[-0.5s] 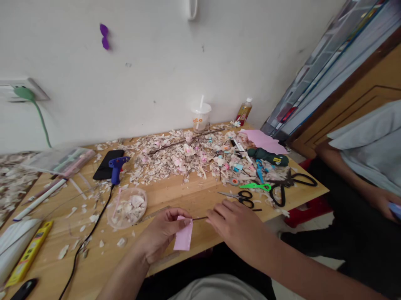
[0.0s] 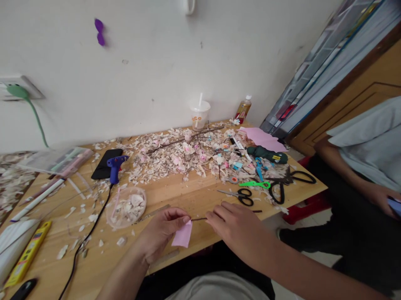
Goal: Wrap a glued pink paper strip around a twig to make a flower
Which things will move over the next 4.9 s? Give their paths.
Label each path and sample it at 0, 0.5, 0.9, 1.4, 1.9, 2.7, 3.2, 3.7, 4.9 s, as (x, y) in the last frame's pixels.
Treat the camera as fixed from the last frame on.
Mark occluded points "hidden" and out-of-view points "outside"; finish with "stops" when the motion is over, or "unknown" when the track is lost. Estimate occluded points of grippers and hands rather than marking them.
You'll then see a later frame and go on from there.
pink paper strip: (182, 235) (186, 232) (187, 231) (186, 230) (186, 230) (187, 230) (189, 231) (188, 230) (190, 227)

